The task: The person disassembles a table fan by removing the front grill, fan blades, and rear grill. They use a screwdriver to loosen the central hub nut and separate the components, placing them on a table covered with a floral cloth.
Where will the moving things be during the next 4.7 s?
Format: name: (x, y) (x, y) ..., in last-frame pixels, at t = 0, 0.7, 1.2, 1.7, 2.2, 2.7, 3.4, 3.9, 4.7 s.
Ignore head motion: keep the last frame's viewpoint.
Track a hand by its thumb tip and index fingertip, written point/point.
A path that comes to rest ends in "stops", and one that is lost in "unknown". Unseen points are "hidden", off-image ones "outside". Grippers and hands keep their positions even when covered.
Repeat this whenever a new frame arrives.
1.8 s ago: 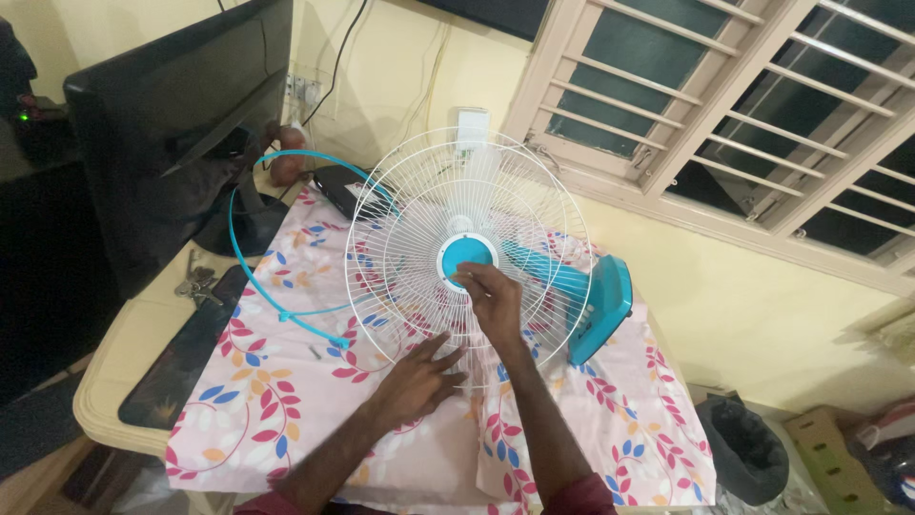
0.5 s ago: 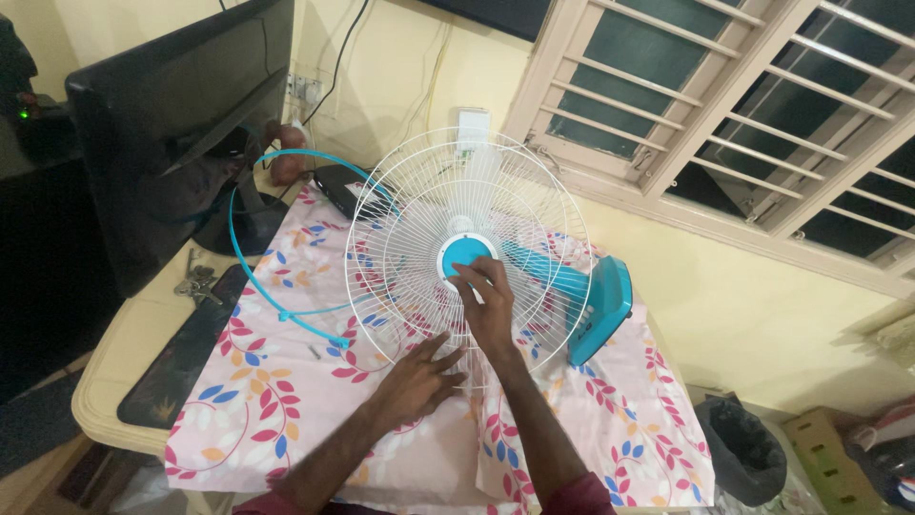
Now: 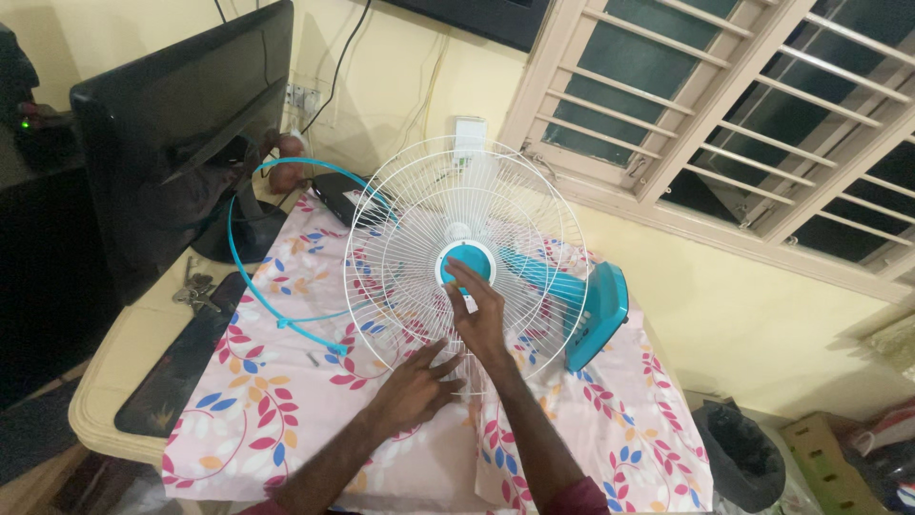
right hand: (447, 285)/(447, 266) (454, 284)/(455, 271) (453, 287)/(456, 274) (452, 288)/(453, 265) (464, 292)/(460, 273) (462, 289)/(463, 267) (453, 292)/(457, 270) (453, 289)/(458, 271) (462, 285)/(462, 260)

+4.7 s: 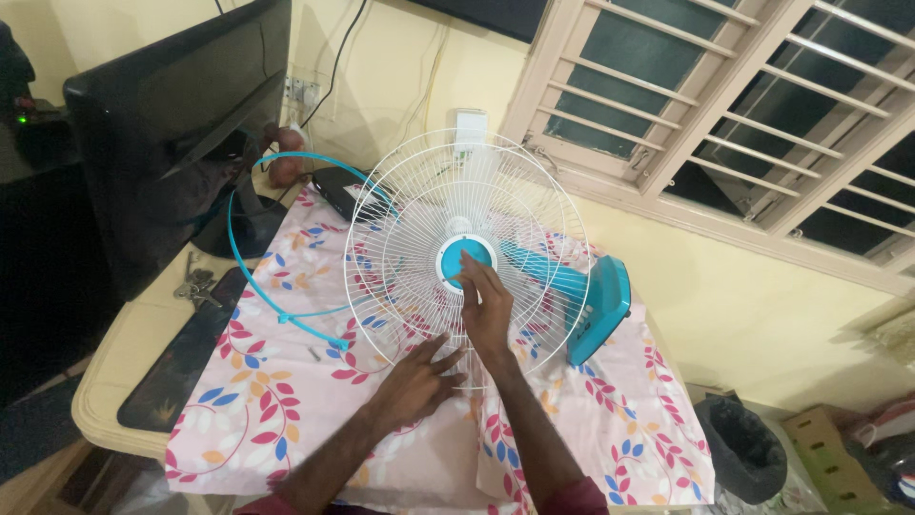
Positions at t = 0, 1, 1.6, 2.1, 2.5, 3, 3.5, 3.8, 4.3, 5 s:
yellow screwdriver: (457, 278) (510, 279) (510, 280) (506, 275) (500, 275) (504, 274) (520, 277) (491, 255) (479, 257) (464, 260)
round blue hub cap: (466, 262) (466, 262) (466, 262) (466, 262) (472, 298) (414, 292) stops
right hand: (462, 278)/(462, 253) (513, 281)/(521, 270) (513, 283)/(519, 268) (497, 279)/(509, 255) (507, 278)/(504, 255) (507, 274)/(508, 262) (532, 262)/(544, 245) (475, 248)/(479, 238) (471, 247)/(463, 237) (466, 254)/(464, 249)

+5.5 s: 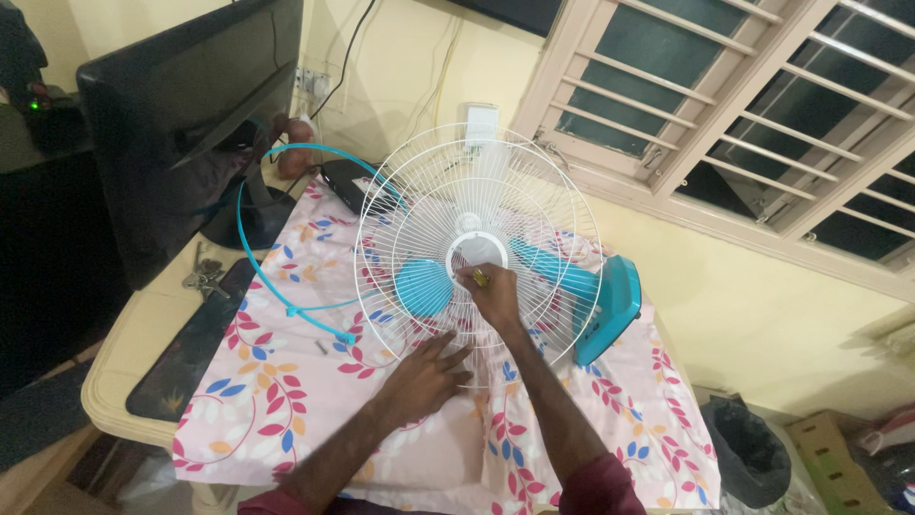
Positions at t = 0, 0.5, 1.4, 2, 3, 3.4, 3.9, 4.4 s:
yellow screwdriver: (480, 278) (470, 278) hidden hidden (496, 274) (497, 277) (499, 285) (500, 274)
right hand: (459, 276)/(460, 268) (446, 279)/(459, 273) (467, 282)/(456, 272) (513, 262)/(516, 257) (507, 271)/(502, 270) (514, 276)/(498, 271) (510, 281)/(499, 274) (507, 278)/(494, 273)

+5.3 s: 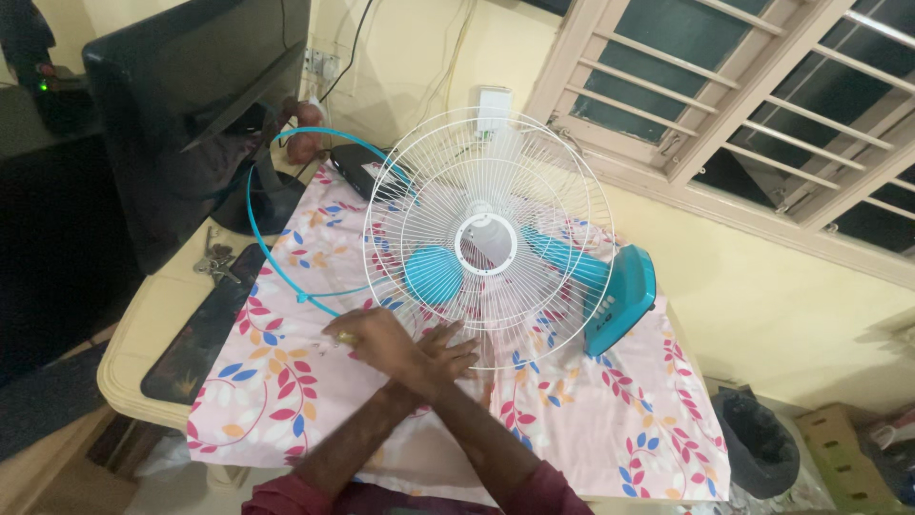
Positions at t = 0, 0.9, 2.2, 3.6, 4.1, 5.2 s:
yellow screwdriver: (346, 338) (585, 347) (566, 346) (566, 346) (565, 347) (572, 342)
white wire front grill: (485, 245) (491, 244) (505, 242) (492, 251) (487, 253) (494, 247)
round blue hub cap: (433, 275) (433, 275) (452, 283) (262, 315) (294, 322) (292, 318)
left hand: (462, 383)/(471, 363) (457, 371)/(459, 348) (429, 296)/(427, 276) (243, 274)/(243, 280) (275, 290)/(272, 285) (408, 298)/(363, 261)
right hand: (346, 337)/(327, 330) (555, 329)/(579, 329) (545, 341)/(545, 339) (546, 342)/(546, 343) (545, 342)/(547, 343) (561, 332)/(552, 336)

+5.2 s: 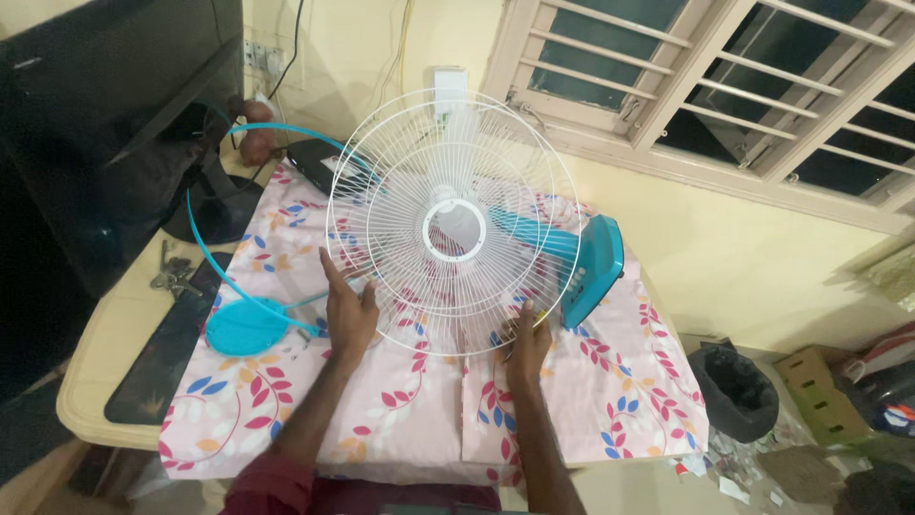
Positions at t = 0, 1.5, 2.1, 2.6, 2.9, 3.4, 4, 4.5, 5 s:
yellow screwdriver: (542, 316) (509, 326) (521, 322) (523, 322) (540, 311) (507, 286) hidden hidden hidden
white wire front grill: (453, 229) (440, 222) (400, 200) (346, 182) (355, 178) (351, 184) (301, 151) (208, 128) (336, 225)
table fan with blue base: (499, 219) (499, 219) (499, 219) (499, 219) (499, 219) (503, 220) (516, 208) (523, 207) (523, 209)
left hand: (371, 292)/(319, 258) (333, 277)/(302, 252) (297, 278)/(271, 258) (271, 287)/(242, 272) (265, 281)/(237, 267) (266, 284)/(235, 268) (206, 271)/(169, 259) (138, 277)/(90, 259) (258, 256)/(223, 231)
right hand: (529, 308)/(522, 313) (498, 322)/(498, 313) (507, 314)/(521, 307) (517, 310)/(515, 306) (530, 307)/(519, 305) (483, 271)/(488, 265) (533, 261)/(527, 253) stops

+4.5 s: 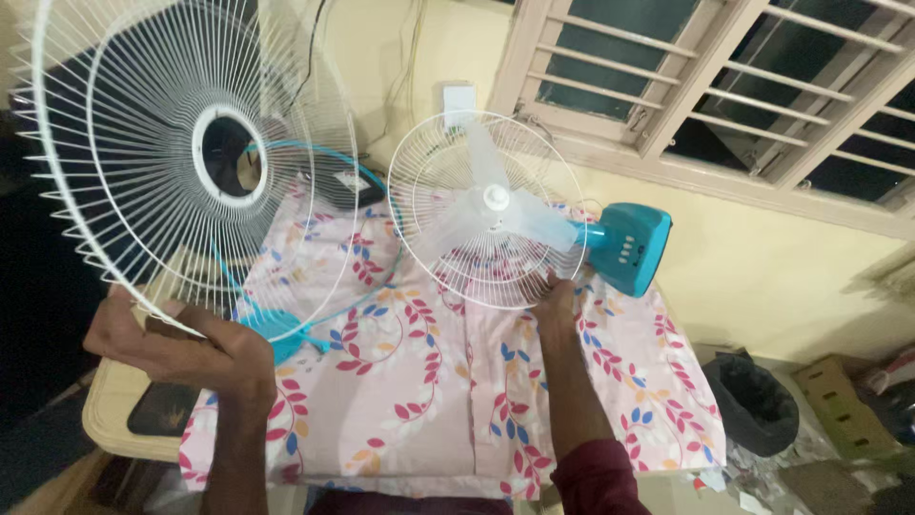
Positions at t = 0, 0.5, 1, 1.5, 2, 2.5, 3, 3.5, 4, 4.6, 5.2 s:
yellow screwdriver: hidden hidden hidden hidden hidden (565, 310) (576, 291) (596, 300) (588, 319) (570, 323) (606, 339)
white wire front grill: (229, 156) (349, 243) (344, 224) (345, 230) (345, 230) (345, 230) (345, 230) (342, 228) (349, 209) stops
table fan with blue base: (532, 219) (532, 221) (536, 229) (530, 237) (527, 239) (533, 245) (542, 229) (566, 234) (543, 260) (521, 266) (513, 267)
left hand: (164, 297)/(121, 282) (274, 274)/(241, 251) (279, 244)/(242, 235) (337, 264)/(283, 248) (417, 285)/(393, 259) (411, 307)/(383, 273) (414, 324)/(418, 309) (409, 315)/(407, 281) (411, 301)/(414, 278) (371, 276)/(375, 259) (373, 283)/(364, 250)
right hand: (550, 269)/(541, 260) (550, 276)/(541, 267) (553, 280)/(542, 270) (552, 286)/(538, 281) (545, 291)/(530, 283) (537, 319)/(540, 291) (557, 305)/(557, 272) (582, 313)/(583, 282) (576, 334)/(566, 301) (552, 338)/(548, 309) (584, 326)/(597, 321)

